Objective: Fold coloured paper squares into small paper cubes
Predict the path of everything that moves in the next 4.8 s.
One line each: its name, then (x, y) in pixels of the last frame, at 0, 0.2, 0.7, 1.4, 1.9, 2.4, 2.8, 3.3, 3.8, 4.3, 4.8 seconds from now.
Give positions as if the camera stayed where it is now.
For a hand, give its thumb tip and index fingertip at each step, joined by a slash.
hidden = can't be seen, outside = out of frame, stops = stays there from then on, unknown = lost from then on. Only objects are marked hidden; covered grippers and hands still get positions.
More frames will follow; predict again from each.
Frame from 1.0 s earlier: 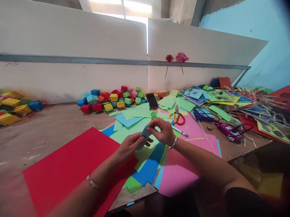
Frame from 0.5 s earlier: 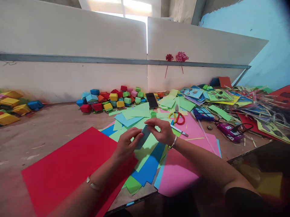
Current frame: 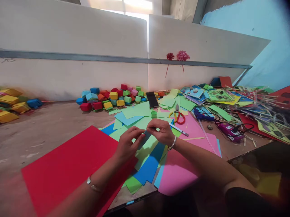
folded light blue paper: (145, 138) (144, 141) (141, 138) (143, 146) (144, 130) (137, 126) (136, 127) (143, 132) (143, 132) (143, 134) (146, 128)
left hand: (144, 134)/(147, 134) (144, 134)/(144, 138) (141, 131)/(140, 134) (144, 131)/(140, 134) (141, 131)/(140, 132) (135, 122)/(141, 126) (139, 129)/(140, 121) (142, 136)/(147, 134) (143, 138)/(146, 138) (146, 138)/(146, 142) (145, 133)/(145, 133)
right hand: (147, 128)/(148, 132) (144, 131)/(147, 134) (142, 130)/(146, 130) (140, 134)/(148, 138) (148, 127)/(147, 127) (148, 128)/(147, 133) (142, 135)/(139, 135) (143, 132)/(143, 129) (144, 129)/(146, 129) (144, 129)/(145, 131) (150, 123)/(146, 118)

